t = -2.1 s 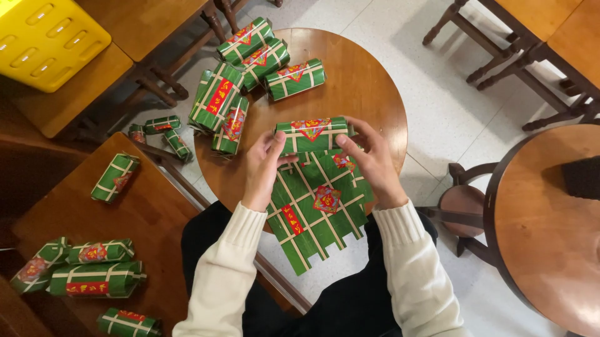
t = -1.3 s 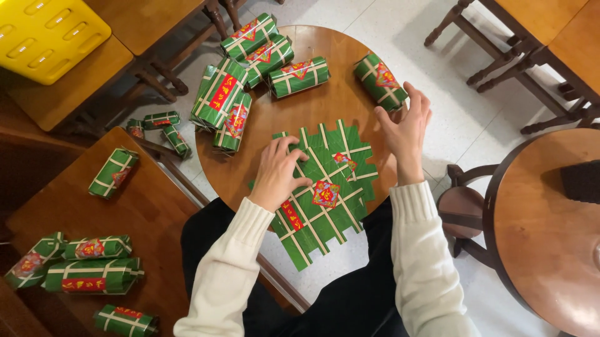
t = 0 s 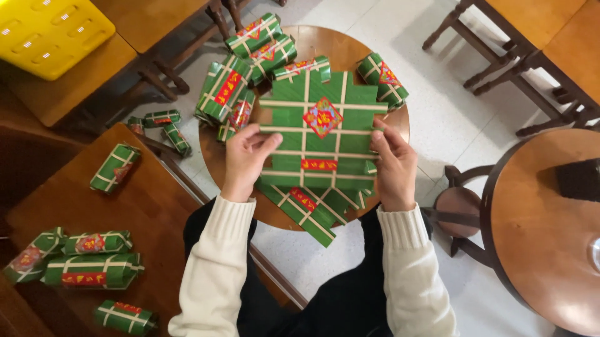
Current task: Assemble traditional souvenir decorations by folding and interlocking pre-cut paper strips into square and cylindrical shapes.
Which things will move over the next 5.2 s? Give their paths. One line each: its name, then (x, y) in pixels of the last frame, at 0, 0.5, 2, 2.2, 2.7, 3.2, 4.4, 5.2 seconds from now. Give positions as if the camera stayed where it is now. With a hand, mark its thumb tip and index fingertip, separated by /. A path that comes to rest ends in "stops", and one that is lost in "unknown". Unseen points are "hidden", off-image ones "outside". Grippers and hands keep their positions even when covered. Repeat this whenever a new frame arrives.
green printed pre-cut paper sheet with white back: (319, 131) (308, 99) (306, 98) (312, 102) (345, 134) (314, 96) (315, 113) (301, 99)
left hand: (285, 138)/(275, 127) (275, 150)/(264, 138) (262, 142)/(256, 136) (266, 143)/(260, 137) (302, 161)/(308, 158) (270, 137)/(250, 128) (289, 145)/(279, 142) (302, 151)/(287, 136)
right hand: (376, 135)/(376, 123) (355, 136)/(356, 127) (350, 139)/(343, 142) (336, 137)/(340, 137) (361, 130)/(363, 117) (337, 139)/(336, 134) (337, 143)/(337, 142) (354, 133)/(349, 136)

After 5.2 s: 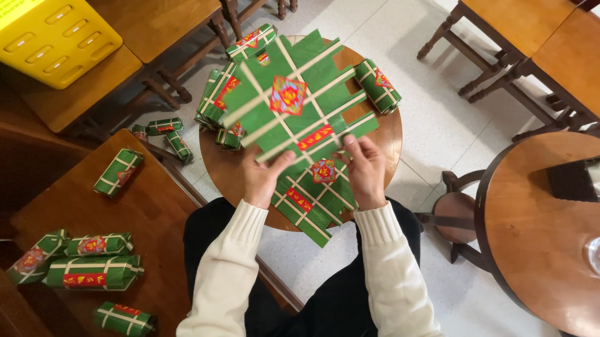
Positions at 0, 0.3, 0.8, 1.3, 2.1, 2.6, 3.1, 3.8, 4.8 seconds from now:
green printed pre-cut paper sheet with white back: (296, 105) (306, 127) (267, 167) (268, 170) (270, 167) (286, 174) (304, 188) (300, 194) (308, 190)
left hand: (298, 156)/(284, 141) (235, 160)/(194, 148) (319, 143)/(311, 140) (320, 151)/(316, 151) (327, 154)/(332, 137) (255, 126)/(254, 133) (333, 144)/(323, 136) (327, 141)/(313, 152) (322, 154)/(306, 149)
right hand: (350, 138)/(344, 141) (369, 133)/(361, 136) (323, 150)/(320, 149) (335, 140)/(329, 142) (328, 152)/(327, 148) (343, 158)/(340, 152) (330, 150)/(333, 146) (320, 154)/(328, 157) (337, 147)/(336, 148)

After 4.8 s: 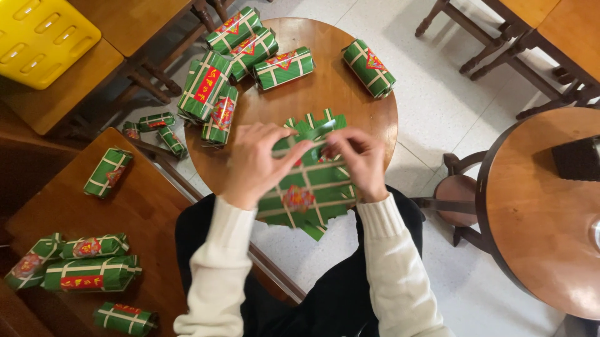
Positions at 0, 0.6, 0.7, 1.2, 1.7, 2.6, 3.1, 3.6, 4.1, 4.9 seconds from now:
green printed pre-cut paper sheet with white back: (299, 183) (302, 176) (300, 173) (302, 174) (293, 107) (302, 115) (285, 118) (283, 120) (286, 128) (292, 140)
left hand: (311, 145)/(294, 139) (281, 143)/(281, 134) (275, 132)/(258, 113) (273, 137)/(274, 136) (232, 125)/(231, 121) (254, 135)/(239, 116) (247, 127)/(247, 125) (241, 122)/(243, 122) (244, 125)/(248, 127) (257, 131)/(259, 135)
right hand: (328, 136)/(327, 137) (325, 131)/(325, 131) (328, 129)/(327, 133) (327, 130)/(327, 123) (348, 119)/(343, 115) (371, 126)/(374, 110) (343, 129)/(348, 123) (332, 134)/(338, 124) (350, 122)/(348, 116) (338, 132)/(349, 118)

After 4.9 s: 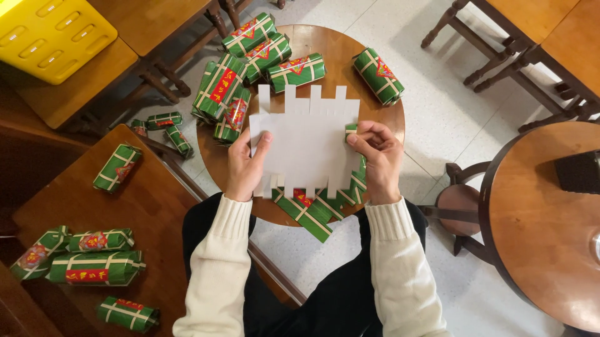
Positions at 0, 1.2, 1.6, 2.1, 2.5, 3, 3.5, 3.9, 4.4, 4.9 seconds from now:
green printed pre-cut paper sheet with white back: (304, 143) (302, 152) (303, 155) (304, 156) (307, 155) (307, 167) (305, 164) (304, 172) stops
left hand: (271, 133)/(272, 137) (271, 139)/(271, 143) (276, 143)/(276, 144) (276, 144)/(277, 141) (280, 149)/(259, 109) (283, 163)/(281, 138) (281, 147)/(277, 145) (277, 143)/(273, 141) (281, 142)/(280, 143) (278, 140)/(279, 140)
right hand: (348, 137)/(359, 124) (352, 134)/(353, 123) (349, 143)/(356, 132) (345, 138)/(346, 120) (352, 138)/(346, 137) (348, 140)/(343, 140) (349, 139)/(343, 133) (342, 147)/(338, 133) (336, 149)/(347, 120) (338, 151)/(333, 152)

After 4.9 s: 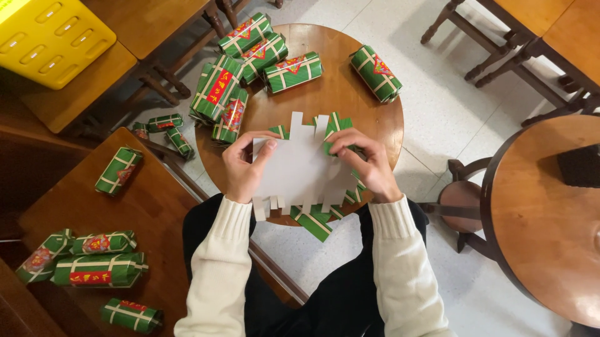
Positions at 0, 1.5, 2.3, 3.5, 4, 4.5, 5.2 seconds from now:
green printed pre-cut paper sheet with white back: (300, 168) (297, 172) (302, 169) (315, 147) (318, 116) (294, 114) (286, 110)
left hand: (275, 141)/(275, 140) (276, 134)/(291, 134) (289, 143)/(297, 134) (282, 137)/(289, 131) (290, 139)/(294, 140) (267, 131)/(269, 130) (257, 128)/(260, 129)
right hand: (335, 150)/(330, 152) (318, 147)/(320, 147) (319, 145)/(320, 146) (311, 150)/(302, 137) (313, 154)/(293, 143) (363, 132)/(356, 130) (333, 145)/(334, 140)

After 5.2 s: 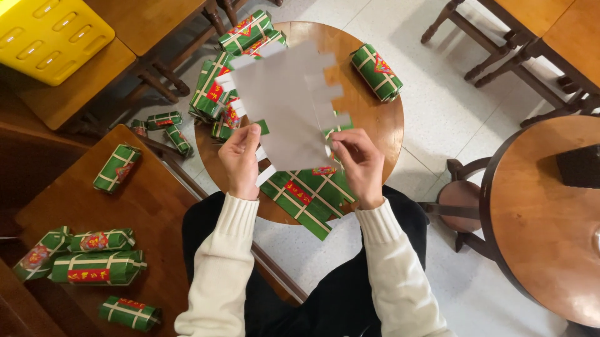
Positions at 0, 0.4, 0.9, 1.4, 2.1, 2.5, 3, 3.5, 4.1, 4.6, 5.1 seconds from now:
green printed pre-cut paper sheet with white back: (286, 108) (286, 103) (291, 112) (295, 113) (301, 118) (308, 110) (311, 93) (312, 101) (314, 102) (311, 103) (318, 97)
left hand: (256, 126)/(259, 126) (266, 130)/(267, 130) (260, 127)/(264, 129) (265, 129)/(268, 129) (270, 131)/(273, 129) (277, 123)/(277, 120) (278, 107)/(279, 105) (280, 110)/(282, 109) (283, 112)/(283, 112) (282, 112)/(282, 112) (288, 115)/(288, 113)
right hand: (333, 143)/(333, 137) (337, 139)/(335, 139) (356, 130)/(349, 130) (342, 136)/(333, 131) (334, 138)/(330, 136) (347, 124)/(349, 121) (341, 111)/(340, 106) (340, 115)/(340, 117) (334, 112)/(335, 114) (333, 112)/(335, 115) (343, 102)/(350, 97)

